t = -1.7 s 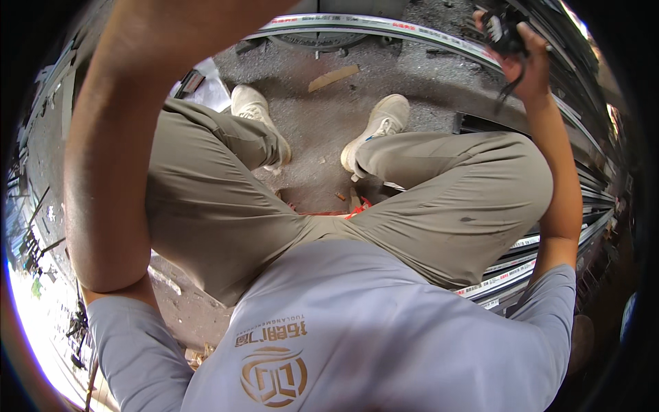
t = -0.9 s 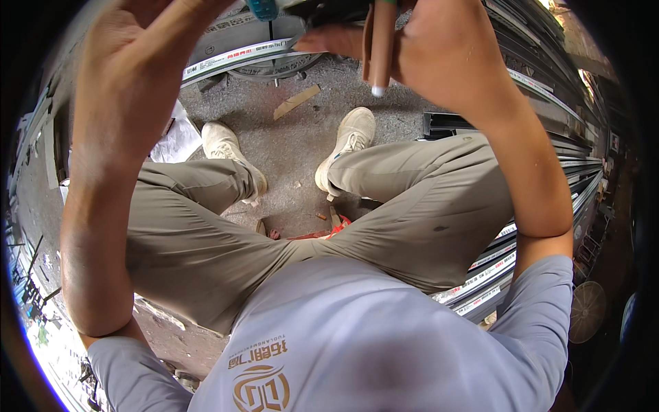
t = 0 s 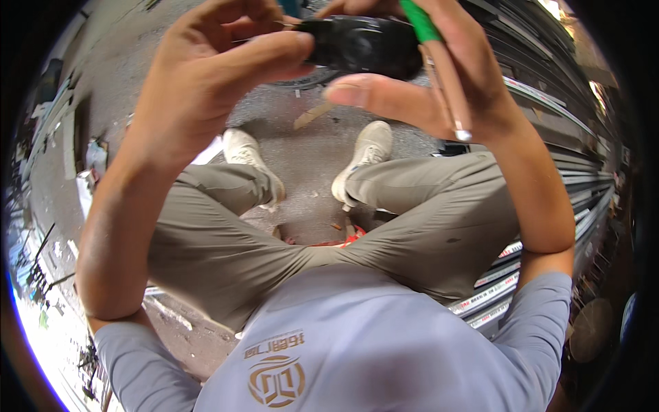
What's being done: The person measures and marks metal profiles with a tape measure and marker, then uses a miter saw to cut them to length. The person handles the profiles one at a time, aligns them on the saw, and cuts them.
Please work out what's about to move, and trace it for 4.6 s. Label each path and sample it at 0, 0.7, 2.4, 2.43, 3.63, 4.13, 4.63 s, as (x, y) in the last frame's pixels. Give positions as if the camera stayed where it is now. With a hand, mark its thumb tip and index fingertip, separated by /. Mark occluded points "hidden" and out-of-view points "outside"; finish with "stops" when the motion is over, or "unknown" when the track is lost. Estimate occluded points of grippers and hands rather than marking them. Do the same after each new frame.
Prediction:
black tape measure with green blade: (362, 46) (451, 57) (422, 48) (413, 51) (390, 65) (401, 66) (402, 70)
green marker pen: (435, 57) (468, 67) (436, 60) (424, 64) (391, 69) (393, 63) (349, 55)
left hand: (293, 43)/(288, 35) (57, 94)/(62, 89) (214, 96)/(213, 76) (210, 98)/(208, 78) (190, 110)/(196, 88) (372, 102)/(374, 64) (367, 106)/(369, 70)
right hand: (353, 104)/(363, 13) (444, 65)/(458, 66) (416, 65)/(432, 64) (412, 65)/(428, 64) (377, 70)/(396, 67) (381, 63)/(397, 60) (333, 58)/(330, 57)

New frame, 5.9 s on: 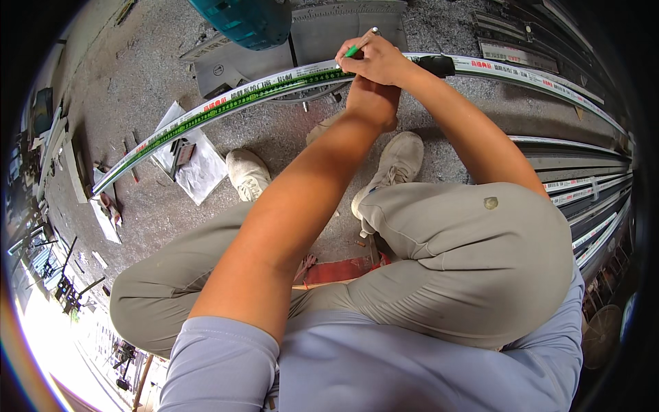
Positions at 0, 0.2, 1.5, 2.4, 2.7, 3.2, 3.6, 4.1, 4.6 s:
black tape measure with green blade: (436, 66) (436, 66) (435, 66) (424, 117) (419, 115) (417, 108) stops
green marker pen: (355, 48) (364, 50) (441, 76) (434, 120) (417, 105) (373, 72) (373, 72) hidden hidden
long metal profile with white printed film: (327, 67) (327, 67) (327, 67) (327, 67) (327, 67) (349, 11) (349, 1) (263, 30) (268, 39)
teal and silver miter saw: (247, 19) (247, 19) (247, 19) (247, 19) (247, 19) (247, 19) (247, 19) outside (270, 19)
left hand: (391, 119)/(397, 68) (391, 117)/(397, 66) (398, 89)/(400, 51) (219, 170)/(216, 155) (205, 134)/(188, 112) (191, 94)/(177, 79) (217, 76)/(194, 67) (221, 73)/(197, 62) (224, 70)/(202, 56)

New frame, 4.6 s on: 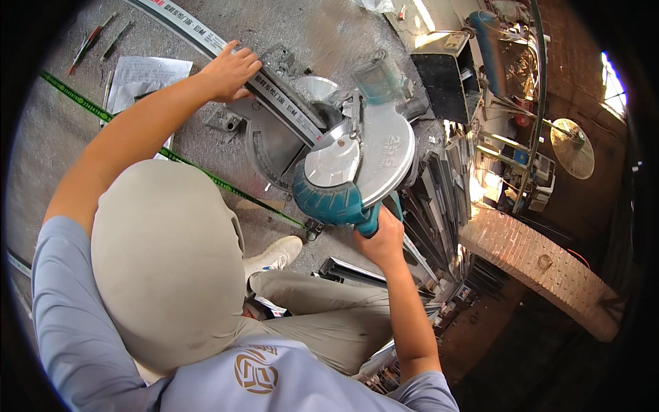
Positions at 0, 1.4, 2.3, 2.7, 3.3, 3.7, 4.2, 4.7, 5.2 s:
long metal profile with white printed film: (307, 132) (310, 130) (308, 132) (308, 131) (307, 127) (305, 128) (313, 138) (410, 251) (410, 251)
short metal profile with white printed film: hidden hidden hidden hidden hidden hidden hidden (193, 48) (108, 66)
teal and silver miter saw: (355, 165) (353, 167) (352, 166) (351, 165) (345, 167) (338, 163) (338, 166) (401, 165) (393, 129)
left hand: (249, 96)/(254, 66) (247, 96)/(253, 64) (245, 95)/(253, 64) (246, 96)/(253, 64) (269, 102)/(257, 66) (270, 100)/(273, 56) (268, 100)/(267, 58) (231, 103)/(230, 66) (186, 109)/(196, 96)
right hand: (356, 226)/(366, 208) (347, 225)/(361, 215) (345, 225)/(359, 217) (346, 224)/(358, 218) (337, 225)/(351, 215) (323, 213)/(339, 208) (321, 215)/(337, 202) (401, 196)/(408, 185) (415, 156)/(427, 140)

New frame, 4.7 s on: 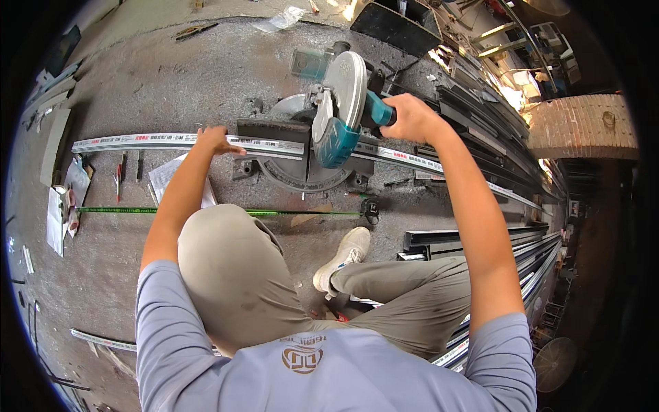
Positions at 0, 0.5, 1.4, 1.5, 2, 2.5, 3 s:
long metal profile with white printed film: (427, 165) (427, 165) (412, 149) (408, 152) (421, 162) (419, 164) (396, 165)
short metal profile with white printed film: (185, 141) (142, 180) (146, 333) (142, 339) (138, 339) (138, 339) hidden
teal and silver miter saw: (342, 108) (324, 92) (338, 103) stops
left hand: (242, 157)/(226, 136) (215, 179)/(216, 167) (185, 319)/(174, 309) (178, 327)/(163, 315) (173, 302)/(159, 293) (188, 311)/(152, 264) (162, 275)/(144, 235)
right hand: (385, 131)/(387, 120) (379, 95)/(379, 77) (487, 178)/(490, 175) (473, 193)/(474, 195) (466, 173)/(466, 166) (417, 173)/(421, 156) (398, 176)/(398, 160)

